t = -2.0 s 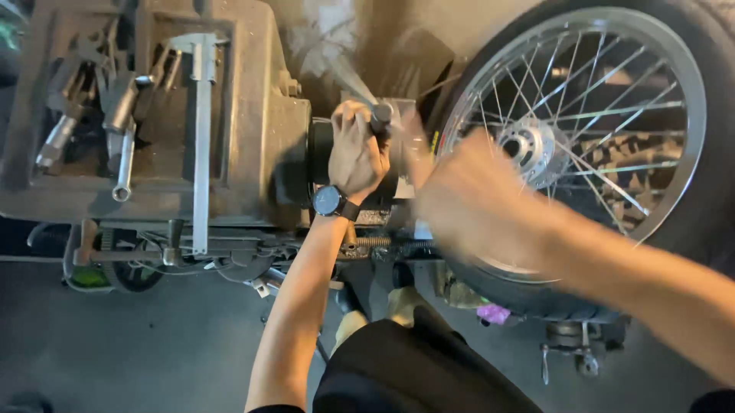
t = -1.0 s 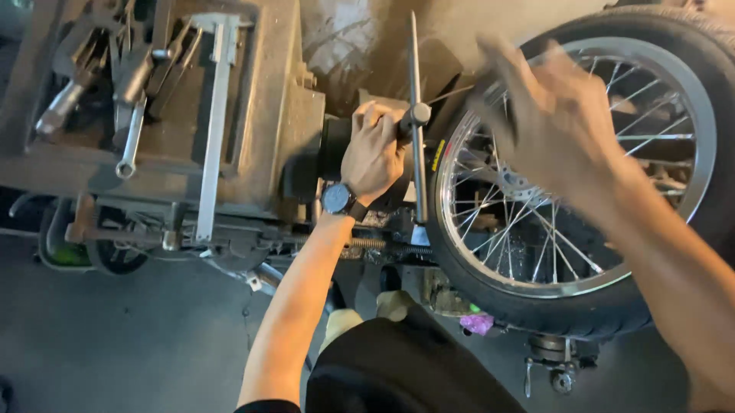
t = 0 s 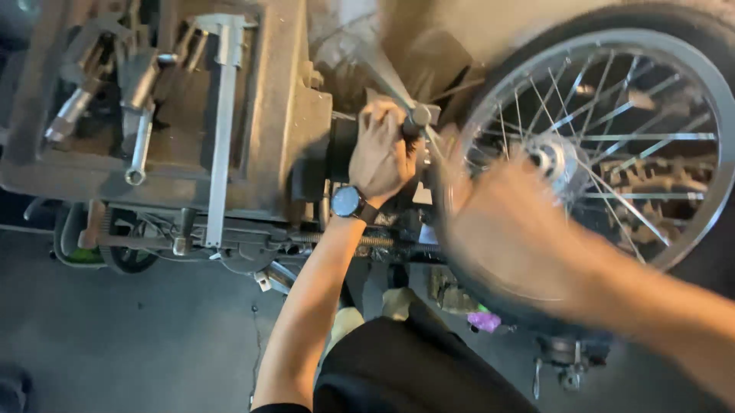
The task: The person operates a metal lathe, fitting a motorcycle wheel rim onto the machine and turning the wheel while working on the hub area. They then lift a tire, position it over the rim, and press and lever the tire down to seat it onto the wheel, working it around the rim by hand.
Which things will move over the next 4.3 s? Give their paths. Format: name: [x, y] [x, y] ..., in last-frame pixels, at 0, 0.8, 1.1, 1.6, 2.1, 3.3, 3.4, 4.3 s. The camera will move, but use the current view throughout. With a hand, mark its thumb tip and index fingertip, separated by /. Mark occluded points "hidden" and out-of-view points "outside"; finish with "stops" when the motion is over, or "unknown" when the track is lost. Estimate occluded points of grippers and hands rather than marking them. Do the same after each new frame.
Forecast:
T-handle metal chuck key: [419, 116] [427, 110] [426, 107] [427, 111] [420, 128] [412, 125] [402, 121] [405, 127]
left hand: [417, 142]/[410, 124] [415, 141]/[423, 125] [396, 139]/[388, 126] [419, 139]/[411, 124] [411, 143]/[410, 116] [401, 144]/[400, 133] [400, 143]/[398, 131] [396, 141]/[394, 139]
right hand: [430, 195]/[419, 143] [431, 40]/[443, 29] [356, 169]/[317, 119] [355, 152]/[307, 107] [398, 96]/[390, 33] [488, 126]/[523, 50] [430, 228]/[416, 158] [511, 132]/[529, 46]

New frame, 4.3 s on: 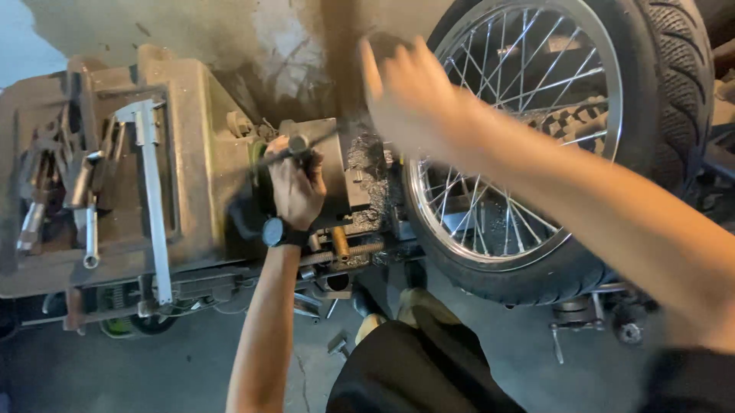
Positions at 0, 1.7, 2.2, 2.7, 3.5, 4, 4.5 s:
spoked motorcycle wheel with black tire: [528, 135] [429, 124] [415, 140] [420, 142] [419, 138] [455, 130] [495, 119]
left hand: [314, 156]/[311, 155] [370, 257]/[387, 249] [366, 263]/[384, 253] [366, 262]/[384, 252] [363, 244]/[378, 236] [387, 256]/[392, 253] [422, 251]/[421, 245]
right hand: [393, 120]/[366, 42] [495, 100]/[471, 89] [455, 107]/[452, 89] [423, 129]/[423, 92] [400, 199]/[417, 131] [606, 140]/[616, 116] [628, 97]/[633, 79]

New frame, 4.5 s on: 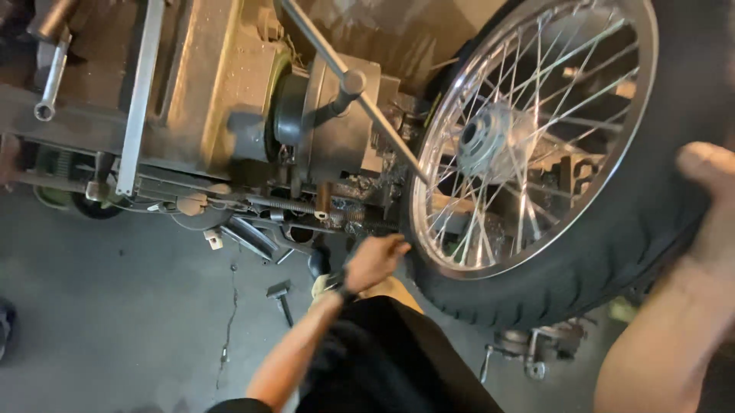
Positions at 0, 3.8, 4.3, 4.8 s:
spoked motorcycle wheel with black tire: [528, 143] [474, 111] [483, 155] [463, 124]
left hand: [405, 244]/[406, 237] [357, 205]/[373, 200] [366, 201]/[372, 189] [357, 204]/[369, 195]

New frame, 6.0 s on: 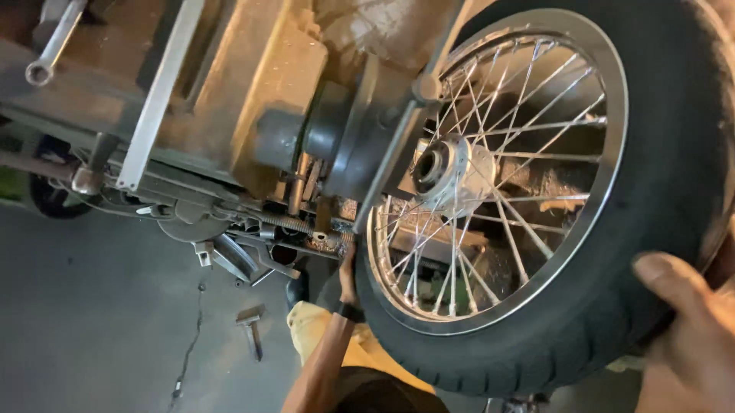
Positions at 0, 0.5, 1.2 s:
spoked motorcycle wheel with black tire: [488, 178] [548, 236] [559, 305]
left hand: [351, 246]/[370, 242] [424, 281]/[442, 286] [509, 264]/[517, 231]
right hand: [646, 272]/[652, 254] [702, 394]/outside outside

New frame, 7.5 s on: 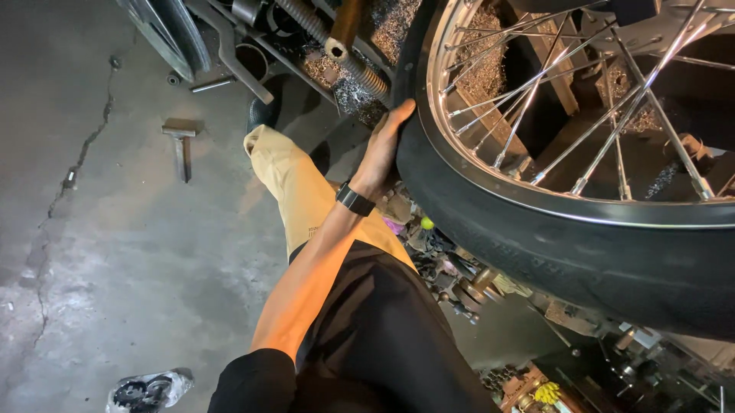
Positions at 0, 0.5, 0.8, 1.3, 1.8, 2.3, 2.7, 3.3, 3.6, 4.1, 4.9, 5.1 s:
spoked motorcycle wheel with black tire: [620, 75] [638, 45] [686, 8] [676, 30] outside outside outside outside outside outside hidden outside
left hand: [403, 104]/[414, 103] [398, 100]/[416, 107] [394, 103]/[416, 113] [358, 111]/[362, 110] [290, 120]/[295, 107] unknown

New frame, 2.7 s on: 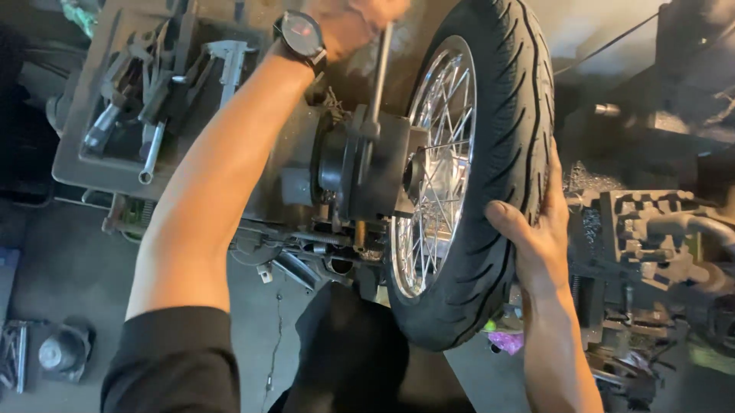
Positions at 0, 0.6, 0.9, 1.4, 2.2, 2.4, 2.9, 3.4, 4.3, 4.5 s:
T-handle metal chuck key: [371, 130] [391, 133] [382, 117] [380, 116] [381, 112] [378, 116] [387, 120] [385, 119] [386, 135] [383, 128]
spoked motorcycle wheel with black tire: [457, 174] [455, 167] [452, 173] [449, 186] [430, 180] [431, 171] [432, 169] [432, 161] stops
left hand: [397, 25]/[394, 22] [375, 264]/[368, 251] [356, 146]/[355, 138] [367, 31]/[389, 22] [369, 243]/[368, 223] [356, 235]/[352, 211] [349, 231]/[349, 209] [343, 227]/[346, 203] [279, 228]/[292, 185] [242, 170]/[272, 140]
right hand: [497, 204]/[541, 133] [505, 189]/[541, 124] [497, 181]/[534, 117] [486, 185]/[532, 118] [465, 176]/[508, 104] [469, 178]/[513, 107] [475, 188]/[518, 115] [476, 186]/[515, 117] [476, 176]/[519, 111] [481, 184]/[520, 127]

